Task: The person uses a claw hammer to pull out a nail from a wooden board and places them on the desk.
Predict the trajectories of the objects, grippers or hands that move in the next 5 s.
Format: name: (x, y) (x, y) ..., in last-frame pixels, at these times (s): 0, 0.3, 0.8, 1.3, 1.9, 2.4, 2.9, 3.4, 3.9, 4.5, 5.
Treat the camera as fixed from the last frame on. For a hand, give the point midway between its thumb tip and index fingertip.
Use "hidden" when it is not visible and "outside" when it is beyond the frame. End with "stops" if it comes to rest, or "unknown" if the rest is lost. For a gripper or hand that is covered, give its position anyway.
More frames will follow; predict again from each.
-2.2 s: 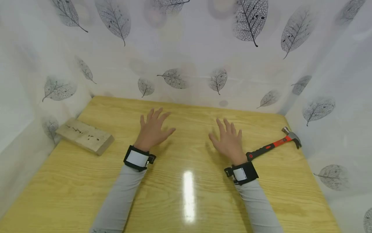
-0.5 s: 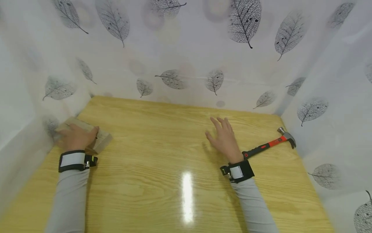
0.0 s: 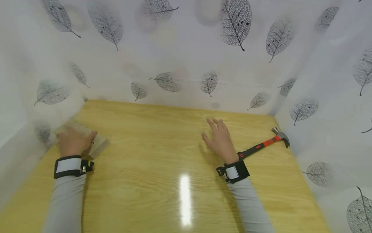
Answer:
wooden board: (83, 138) (92, 138) (117, 137) (141, 135) (166, 133) (184, 136) (192, 137) stops
red and black claw hammer: (266, 144) (266, 144) (266, 144) (266, 144) (266, 144) (266, 144) (266, 144) (266, 144) (267, 142) (257, 135) (249, 132)
left hand: (80, 129) (89, 129) (116, 128) (140, 127) (165, 126) (183, 130) (189, 131) (175, 123) (168, 122) stops

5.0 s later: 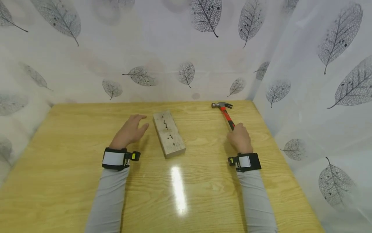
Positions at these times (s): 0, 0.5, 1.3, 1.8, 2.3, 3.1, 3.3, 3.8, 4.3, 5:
red and black claw hammer: (230, 120) (226, 121) (191, 124) (179, 132) (175, 134) (174, 121) (175, 119) (184, 123) (188, 125) (188, 128)
left hand: (147, 121) (150, 115) (180, 123) (182, 135) (174, 137) (170, 128) (172, 126) (179, 132) (187, 132) (156, 122)
right hand: (234, 133) (233, 135) (207, 137) (196, 141) (188, 140) (215, 103) (215, 102) (213, 107) (220, 111) (204, 108)

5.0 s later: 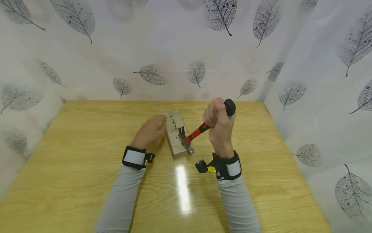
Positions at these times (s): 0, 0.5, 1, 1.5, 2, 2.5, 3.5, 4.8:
red and black claw hammer: (202, 129) (195, 124) (186, 112) (180, 106) (175, 104) (175, 103) (190, 116) (192, 121)
left hand: (166, 121) (166, 124) (166, 125) (167, 125) (166, 125) (167, 127) (166, 126) (174, 127)
right hand: (217, 109) (205, 98) (188, 82) (172, 75) (163, 72) (166, 72) (196, 93) (201, 103)

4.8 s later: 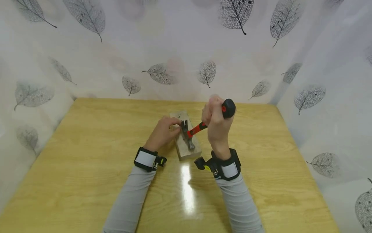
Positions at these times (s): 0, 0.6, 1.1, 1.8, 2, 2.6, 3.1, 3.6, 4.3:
red and black claw hammer: (202, 126) (201, 126) (201, 126) (202, 125) (203, 124) (203, 124) (204, 119) (192, 111) (185, 103)
thin metal nail: (182, 124) (178, 121) (153, 119) (131, 126) (131, 127) (131, 129) stops
left hand: (182, 128) (179, 121) (152, 118) (128, 127) (128, 129) (137, 119) (174, 125) stops
right hand: (212, 107) (210, 107) (212, 106) (214, 105) (214, 104) (215, 104) (214, 97) (191, 82) (177, 71)

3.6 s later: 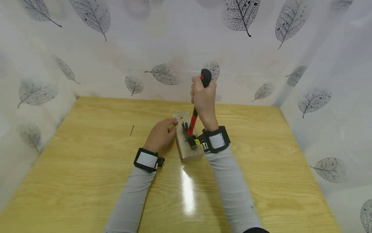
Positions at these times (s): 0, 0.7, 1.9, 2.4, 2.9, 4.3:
red and black claw hammer: (195, 113) (188, 104) (189, 105) (200, 113) (207, 117) (202, 120)
thin metal nail: hidden hidden hidden (192, 124) (196, 124) (183, 120)
right hand: (195, 83) (181, 72) (183, 73) (197, 87) (208, 96) (212, 100)

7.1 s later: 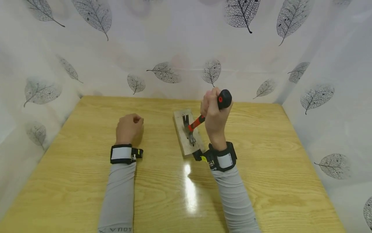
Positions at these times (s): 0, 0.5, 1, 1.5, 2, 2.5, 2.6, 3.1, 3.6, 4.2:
red and black claw hammer: (202, 118) (203, 117) (199, 110) (191, 103) (185, 95) (184, 93) (183, 93) (183, 92) (187, 101) (191, 115)
left hand: (142, 120) (175, 123) stops
right hand: (210, 99) (214, 95) (208, 85) (190, 76) (179, 65) (177, 63) (176, 61) (176, 63) (183, 77) (188, 99)

